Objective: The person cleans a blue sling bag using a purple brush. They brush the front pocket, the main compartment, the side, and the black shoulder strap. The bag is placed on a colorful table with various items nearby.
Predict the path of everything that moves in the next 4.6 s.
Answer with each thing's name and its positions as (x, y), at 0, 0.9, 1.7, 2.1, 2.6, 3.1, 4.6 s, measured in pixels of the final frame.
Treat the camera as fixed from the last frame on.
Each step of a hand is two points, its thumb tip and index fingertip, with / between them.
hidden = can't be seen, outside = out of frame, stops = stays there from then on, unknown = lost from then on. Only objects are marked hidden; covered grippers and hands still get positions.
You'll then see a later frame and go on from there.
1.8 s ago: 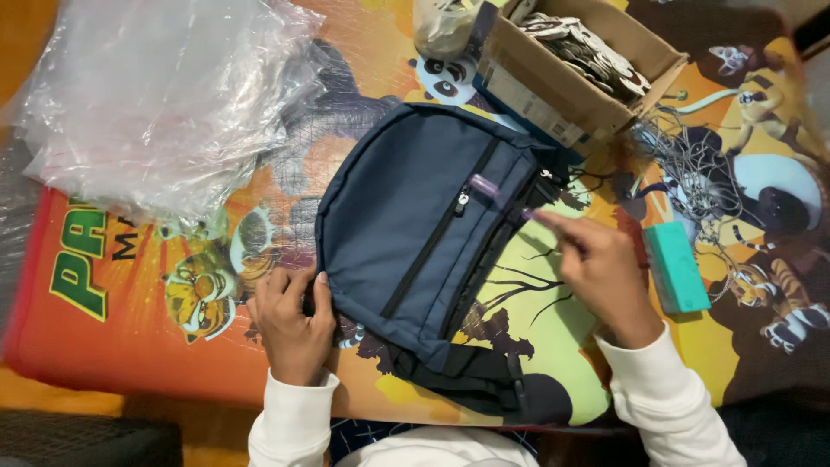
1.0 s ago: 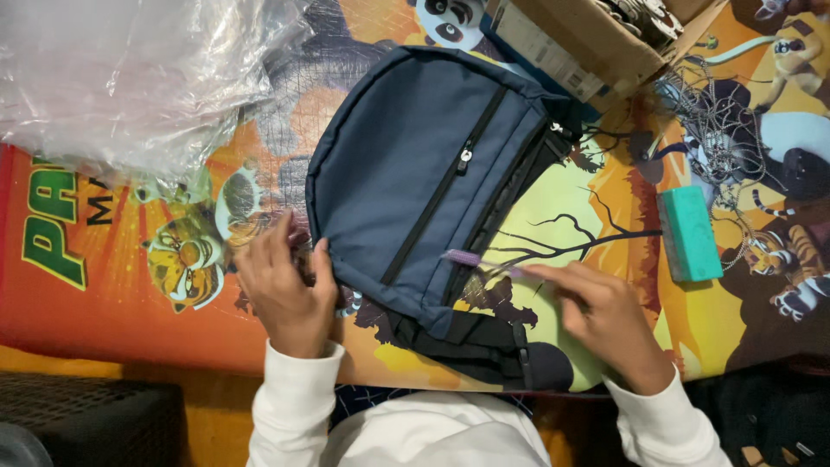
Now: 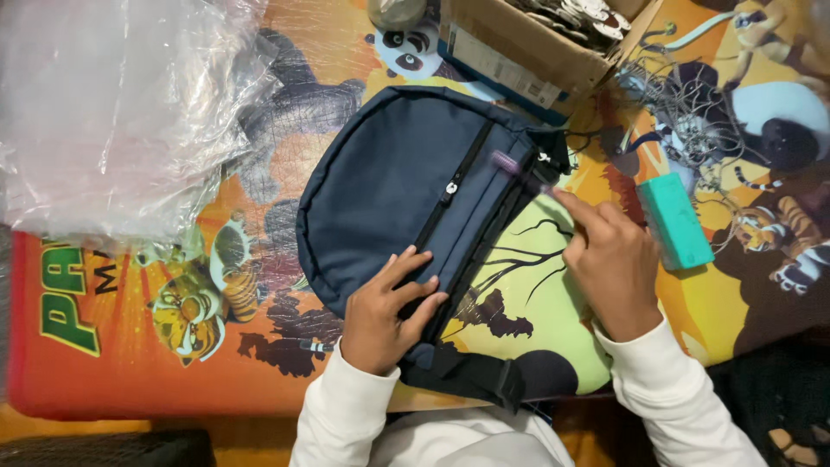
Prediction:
blue sling bag with black strap: (411, 208) (393, 213) (400, 213) (390, 200) (383, 186) (373, 182) (380, 166)
purple toothbrush: (541, 185) (432, 127) (534, 188) (568, 233) (565, 258) (508, 194) (503, 293)
left hand: (443, 293)/(436, 285) (434, 290)/(426, 282) (439, 299)/(411, 299) (409, 306)/(399, 263) (414, 367)/(324, 301) (360, 360)/(292, 333) (445, 302)/(440, 270)
right hand: (590, 231)/(559, 196) (486, 161)/(445, 124) (577, 232)/(553, 202) (618, 282)/(595, 246) (561, 296)/(577, 269) (502, 215)/(532, 203) (527, 326)/(517, 294)

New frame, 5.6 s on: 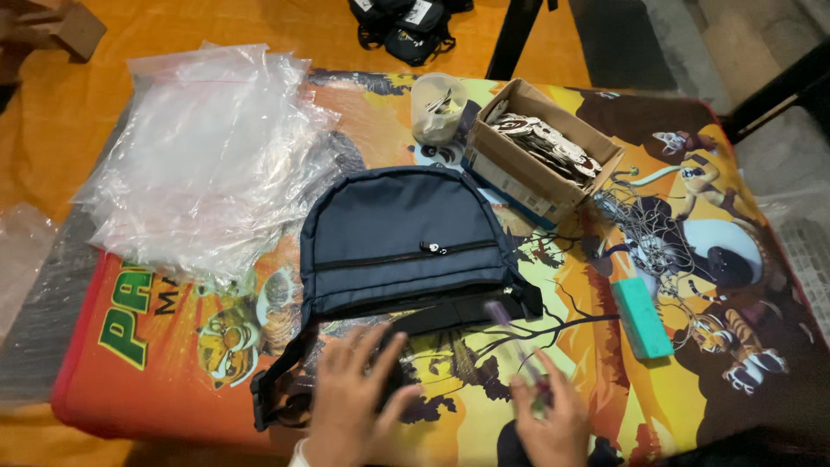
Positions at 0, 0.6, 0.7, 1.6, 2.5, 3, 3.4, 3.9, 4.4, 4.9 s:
blue sling bag with black strap: (406, 240) (393, 244) (397, 234) (391, 223) (394, 224) (386, 230) (389, 231) (395, 233) (389, 230) (386, 229)
purple toothbrush: (519, 350) (476, 335) (498, 322) (530, 270) (476, 329) (527, 340) (564, 349) (572, 345) (576, 378) (561, 389)
left hand: (420, 388)/(403, 335) (316, 377)/(292, 337) (325, 370)/(295, 330) (319, 325)/(317, 332) (388, 376)/(378, 336) (462, 364)/(459, 322) (453, 351)/(458, 336) (452, 345)/(452, 335) (405, 320)/(396, 319) (492, 368)/(507, 325)
right hand: (513, 382)/(536, 351) (498, 359)/(486, 333) (524, 343)/(515, 329) (557, 280)/(568, 276) (508, 384)/(482, 334) (543, 379)/(538, 350) (587, 415)/(572, 362) (607, 414)/(585, 359) (588, 402)/(573, 377) (583, 413)/(572, 392)

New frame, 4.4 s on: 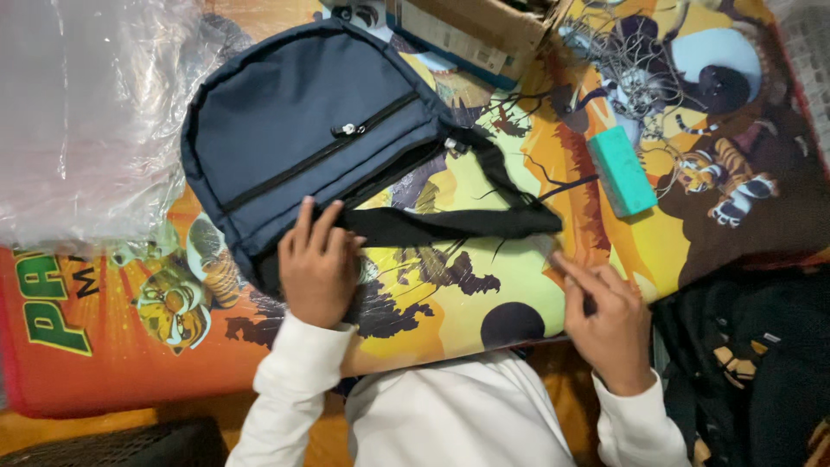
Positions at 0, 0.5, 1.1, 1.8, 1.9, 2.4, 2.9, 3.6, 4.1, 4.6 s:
blue sling bag with black strap: (311, 136) (301, 137) (305, 131) (307, 135) (289, 133) (277, 139) (321, 149) (330, 141) (334, 139) (339, 138)
purple toothbrush: (555, 257) (539, 274) (533, 241) (500, 199) (471, 198) (446, 234) (452, 146) (417, 182) (459, 161) (449, 158)
left hand: (360, 237)/(349, 240) (464, 268)/(471, 220) (448, 280)/(437, 264) (446, 284)/(433, 270) (447, 280)/(433, 267) (379, 217)/(338, 174) (403, 227)/(374, 189) (400, 222)/(379, 192) stops
right hand: (570, 279)/(552, 257) (565, 292)/(551, 274) (563, 272)/(545, 265) (531, 221)/(509, 206) (503, 218)/(475, 204) (504, 242)/(466, 223) (490, 182)/(461, 148) (459, 220)/(428, 187) (492, 207)/(472, 174) (483, 206)/(461, 169)

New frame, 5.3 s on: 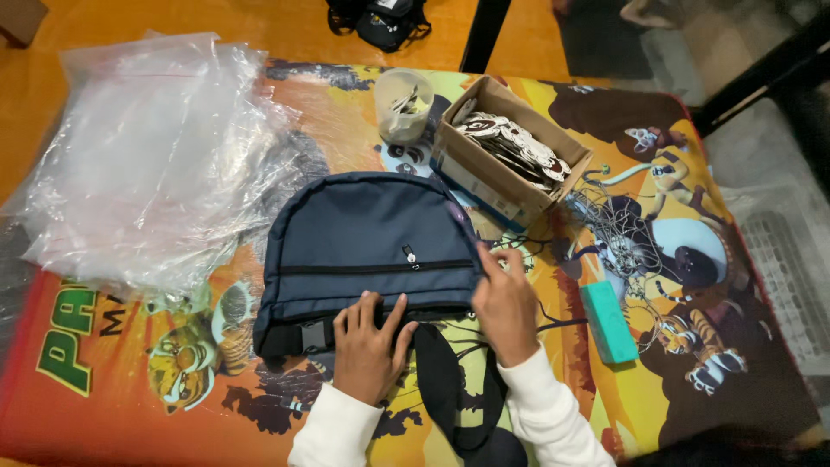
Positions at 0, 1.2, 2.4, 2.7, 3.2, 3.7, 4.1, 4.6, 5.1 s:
blue sling bag with black strap: (370, 249) (384, 249) (393, 248) (390, 248) (406, 256) (427, 253) (416, 248) (402, 257) (413, 262)
purple toothbrush: (473, 239) (498, 271) (567, 289) (570, 319) stops
left hand: (411, 325)/(404, 299) (410, 322)/(408, 300) (402, 323)/(402, 303) (333, 297)/(341, 270) (381, 312)/(358, 325) (392, 301)/(386, 309) (402, 312)/(390, 315) (349, 290)/(336, 300) (388, 313)/(375, 324)
right hand: (493, 280)/(480, 246) (523, 317)/(506, 283) (556, 341)/(556, 310) (403, 432)/(416, 360) (413, 384)/(419, 338) (379, 345)/(409, 299) (401, 338)/(394, 332) (412, 333)/(412, 322) outside/(390, 394)

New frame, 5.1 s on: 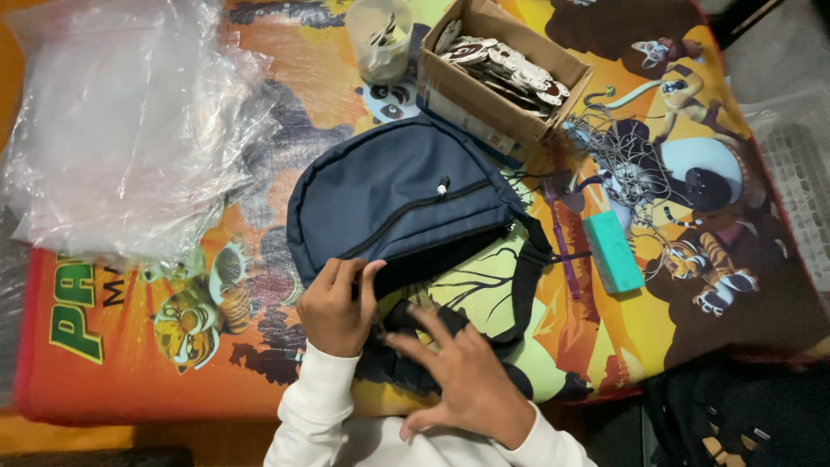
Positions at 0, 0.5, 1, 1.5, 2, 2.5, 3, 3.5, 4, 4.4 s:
blue sling bag with black strap: (399, 204) (409, 210) (429, 222) (404, 226) (403, 231) stops
left hand: (377, 258)/(365, 270) (396, 278)/(388, 284) (385, 307)/(374, 264) (335, 307)/(329, 276) (406, 296)/(402, 256) (433, 283)/(438, 262) (430, 299)/(439, 272) (389, 311)/(394, 240) (379, 318)/(395, 240) (369, 295)/(390, 245)
right hand: (395, 439)/(389, 337) (417, 300)/(408, 282) (402, 279)/(394, 252) (412, 350)/(388, 301) (474, 360)/(474, 323) (470, 328)/(463, 321) (411, 297)/(412, 276) (426, 300)/(431, 310) (410, 317)/(419, 323) (495, 295)/(513, 253)

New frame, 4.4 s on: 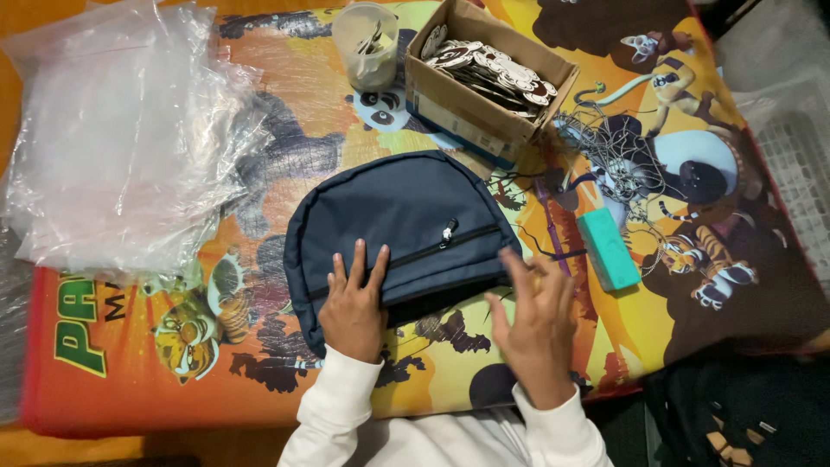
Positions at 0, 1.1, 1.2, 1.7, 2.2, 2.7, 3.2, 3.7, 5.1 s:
blue sling bag with black strap: (397, 240) (395, 241) (391, 237) (382, 243) (378, 247) (375, 248) (380, 245) (379, 247) (387, 244)
purple toothbrush: (556, 248) (556, 248) (556, 248) (556, 248) (549, 231) (432, 235) (393, 236) (394, 208) (508, 220)
left hand: (366, 299)/(385, 249) (344, 341)/(337, 302) (330, 325)/(328, 302) (316, 333)/(308, 317) (414, 266)/(389, 216) (428, 260)/(389, 210) (385, 302)/(334, 255) (387, 302)/(335, 255) (391, 295)/(335, 246)
right hand: (489, 296)/(506, 254) (467, 297)/(503, 273) (467, 296)/(496, 271) (487, 294)/(494, 281) (552, 260)/(565, 235) (471, 258)/(454, 249) (423, 247)/(414, 243) (427, 230)/(410, 216) (525, 254)/(517, 220)

